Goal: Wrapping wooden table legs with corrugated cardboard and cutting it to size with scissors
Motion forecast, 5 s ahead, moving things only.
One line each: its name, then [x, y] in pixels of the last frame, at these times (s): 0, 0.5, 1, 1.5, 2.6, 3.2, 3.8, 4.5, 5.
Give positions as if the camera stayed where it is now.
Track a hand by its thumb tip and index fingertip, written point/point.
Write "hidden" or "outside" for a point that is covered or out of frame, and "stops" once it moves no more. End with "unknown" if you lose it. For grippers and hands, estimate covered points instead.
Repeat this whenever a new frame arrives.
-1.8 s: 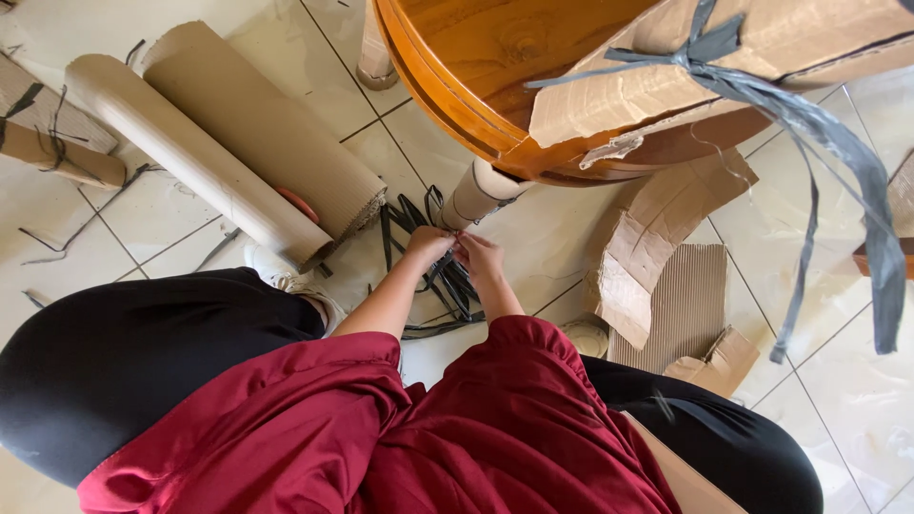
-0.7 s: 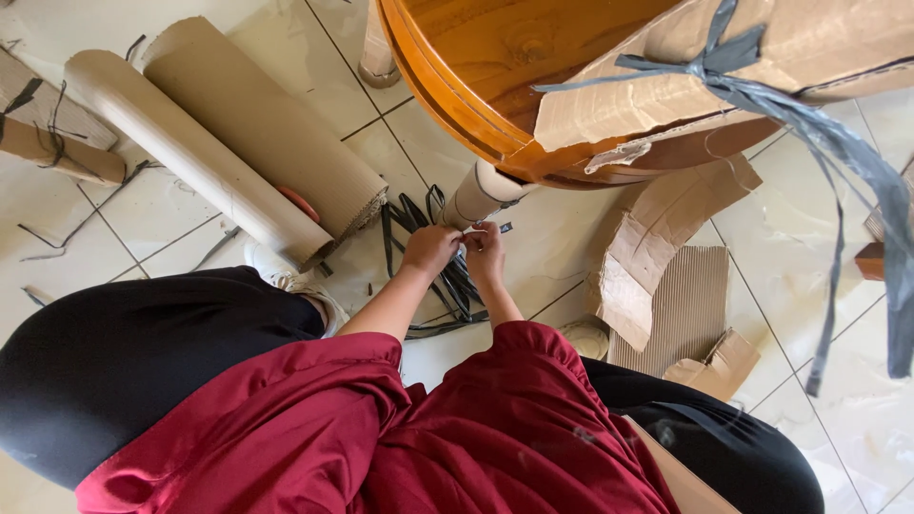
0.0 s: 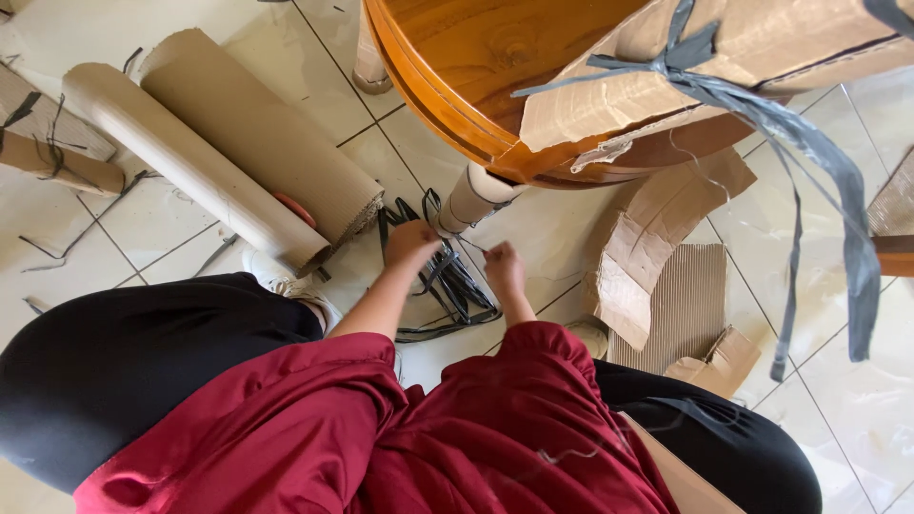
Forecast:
corrugated cardboard roll: [224, 151] [224, 151] [224, 151] [224, 151] [224, 151] [224, 151] [219, 163] [200, 188] [202, 172]
orange-handled scissors: [297, 211] [297, 211] [297, 211] [305, 212] [372, 230] [361, 229] [365, 220] [370, 207] [400, 226]
black twine tie: [457, 237] [451, 239] [412, 230] stops
left hand: [430, 240]/[425, 256] [422, 265]/[427, 260] [378, 228]/[373, 222] [362, 223]/[341, 203] [421, 248]/[407, 234] [396, 245]/[400, 238] [295, 189]/[280, 185] [311, 176]/[337, 161] [389, 169]/[416, 184]
right hand: [488, 254]/[489, 255] [465, 286]/[463, 286] [461, 281]/[456, 282] [459, 283]/[455, 284] [403, 205]/[397, 206] [390, 226]/[384, 233] [393, 233]/[385, 224] [418, 214]/[402, 196] [402, 220]/[415, 221]

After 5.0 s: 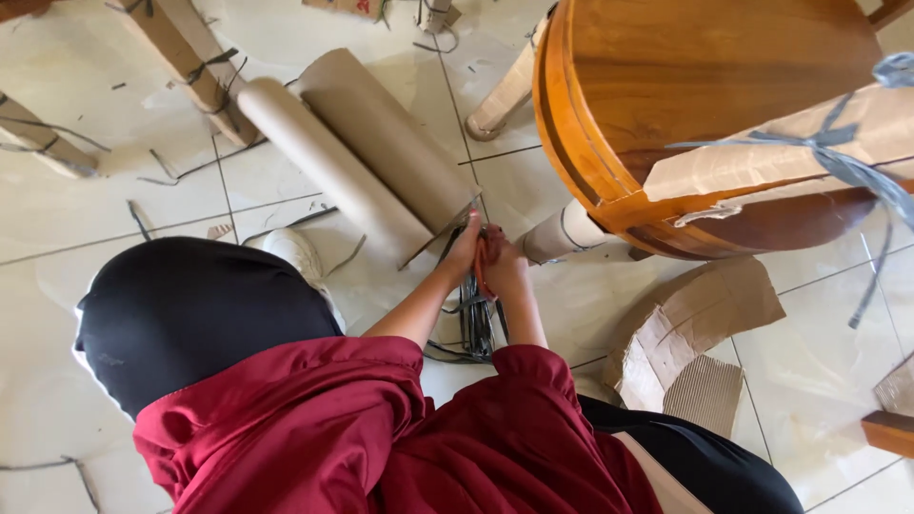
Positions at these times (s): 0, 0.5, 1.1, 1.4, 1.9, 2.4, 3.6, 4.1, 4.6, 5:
corrugated cardboard roll: [360, 154] [372, 158] [347, 167] [340, 155] [377, 138] [433, 110] [518, 85] [497, 77] [481, 68] [399, 66]
orange-handled scissors: [481, 254] [477, 262] [480, 249] [482, 244] [477, 222] [566, 210] [629, 214] [623, 213] [509, 265] [487, 263]
left hand: [496, 202]/[503, 223] [459, 206]/[484, 216] [392, 242]/[416, 253] [415, 221]/[433, 213] [467, 225]/[488, 227] [521, 191]/[559, 204] [504, 136]/[504, 163] [446, 141]/[480, 137] [419, 131]/[449, 118] [361, 104]/[381, 110]
right hand: [478, 250]/[488, 254] [462, 263]/[477, 262] [466, 251]/[479, 259] [470, 245]/[479, 253] [468, 215]/[481, 216] [533, 194]/[549, 195] [592, 194]/[614, 195] [583, 203]/[583, 221] [502, 268]/[501, 280] [484, 271]/[472, 267]

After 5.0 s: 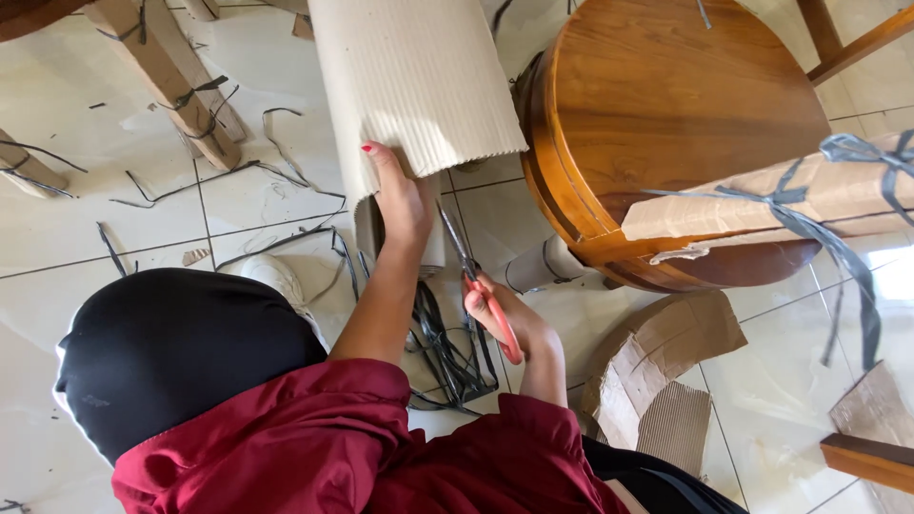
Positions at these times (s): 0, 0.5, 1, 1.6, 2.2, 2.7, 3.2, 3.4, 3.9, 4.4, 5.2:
corrugated cardboard roll: [414, 93] [448, 119] [447, 121] [439, 110] [440, 106] [440, 108] stops
orange-handled scissors: [476, 281] [486, 270] [481, 269] [465, 261] stops
left hand: [370, 124]/[382, 131] [448, 165]/[461, 194] [444, 166]/[460, 197] [423, 179]/[452, 166] [449, 176]/[463, 166] [448, 171]/[459, 162] [446, 166]/[456, 161] [445, 168]/[454, 165] [445, 177]/[454, 171] [442, 171]/[453, 165] [441, 169]/[451, 166]
right hand: [474, 288]/[460, 285] [486, 281]/[469, 281] [479, 268]/[471, 290] [460, 258]/[457, 281] [463, 248]/[464, 285] [465, 247]/[465, 284] [465, 248]/[467, 284] [464, 248]/[466, 284] stops

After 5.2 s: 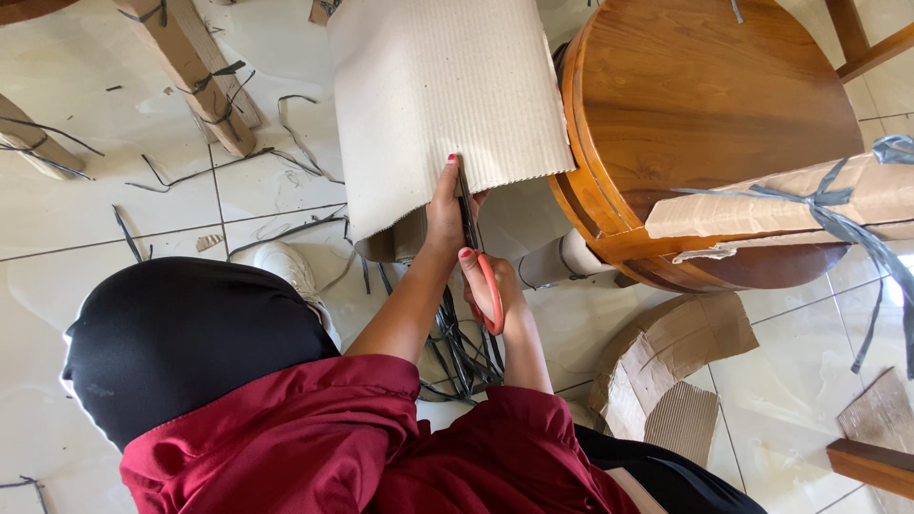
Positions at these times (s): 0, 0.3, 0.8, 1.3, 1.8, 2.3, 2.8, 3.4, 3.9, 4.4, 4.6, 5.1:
corrugated cardboard roll: [444, 100] [440, 100] [448, 98] [452, 103] [374, 150] [357, 169] [372, 165] [373, 162] [386, 129] [347, 139] [364, 135] [373, 129]
orange-handled scissors: [476, 254] [472, 251] [475, 249] [475, 250] [450, 304] [437, 332] [452, 330] [457, 314] [490, 289] [458, 280] [436, 274] [447, 269]
bundle of black plastic twine: [456, 350] [456, 350] [456, 350] [456, 350] [466, 346] [439, 310] [478, 322] [502, 310] [482, 309] [425, 318] stops
left hand: [451, 162]/[461, 160] [439, 158]/[460, 153] [441, 170]/[472, 159] [448, 167]/[483, 157] [417, 237]/[405, 225] [407, 255]/[396, 260] [425, 261]/[418, 263] [433, 246]/[427, 251] [434, 191]/[434, 190] [358, 183]/[387, 174] [368, 171]/[403, 172] [385, 175]/[426, 168]
right hand: [466, 246]/[475, 283] [466, 247]/[470, 283] [472, 243]/[471, 277] [471, 242]/[472, 280] [458, 314]/[462, 321] [436, 333]/[436, 352] [455, 332]/[458, 349] [458, 321]/[462, 333] [484, 287]/[483, 313] [471, 263]/[440, 297] [437, 269]/[421, 299] [455, 258]/[440, 304]

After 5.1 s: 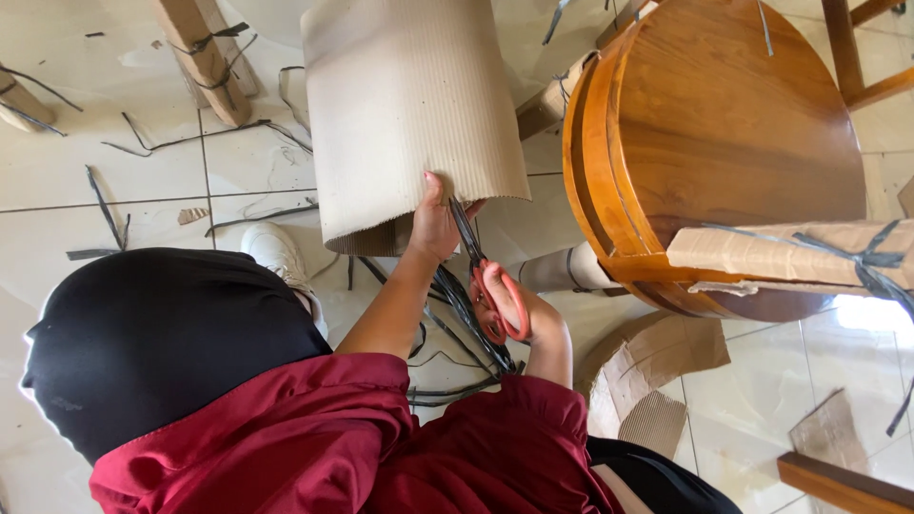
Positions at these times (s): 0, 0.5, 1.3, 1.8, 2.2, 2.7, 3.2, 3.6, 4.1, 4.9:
corrugated cardboard roll: [411, 114] [413, 122] [421, 124] [427, 124] [429, 124] [441, 128] [439, 133] [436, 124] [421, 122] [436, 128]
left hand: [420, 163]/[458, 160] [431, 169]/[462, 163] [432, 173]/[465, 165] [448, 178]/[478, 168] [453, 174]/[480, 173] [483, 195]/[486, 226] [485, 213]/[483, 242] [445, 216]/[443, 217] [441, 219]/[441, 218] [449, 225]/[464, 241]
right hand: [491, 256]/[466, 300] [482, 261]/[468, 278] [486, 267]/[468, 301] [490, 250]/[471, 285] [479, 257]/[470, 280] [476, 256]/[474, 299] [475, 256]/[471, 311] [461, 255]/[453, 297] [468, 252]/[457, 296] [473, 246]/[460, 287]

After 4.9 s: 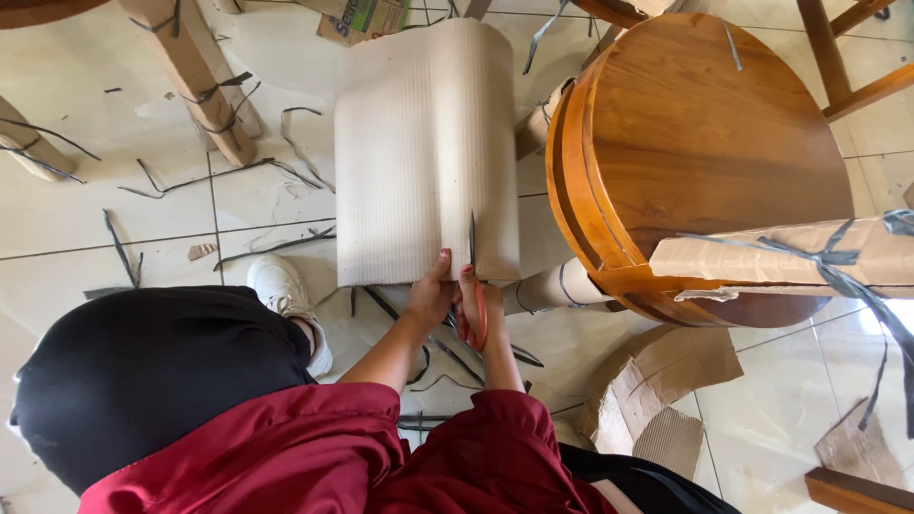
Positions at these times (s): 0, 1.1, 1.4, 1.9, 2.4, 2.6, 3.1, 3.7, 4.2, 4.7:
corrugated cardboard roll: [426, 157] [446, 163] [464, 172] [493, 228] [487, 209] [473, 202] [487, 213] [486, 225] [479, 225] [493, 237]
orange-handled scissors: [474, 281] [484, 288] [507, 322] [571, 380] [569, 401] [599, 408] [608, 412] [562, 387] [546, 392] [538, 394]
left hand: [443, 249]/[459, 263] [442, 345]/[432, 367] [444, 201]/[421, 199] [474, 84]/[435, 54] [429, 63]/[404, 40] [412, 39]/[389, 25] [433, 53]/[429, 47] [438, 70]/[434, 71] [419, 75]/[414, 84] [440, 92]/[433, 106]
right hand: [467, 268]/[457, 309] [471, 277]/[464, 311] [495, 318]/[497, 371] [567, 374]/[564, 416] [548, 410]/[581, 438] [618, 415]/[614, 462] [621, 417]/[614, 459] [564, 389]/[568, 433] [530, 394]/[545, 420] [523, 396]/[539, 420]

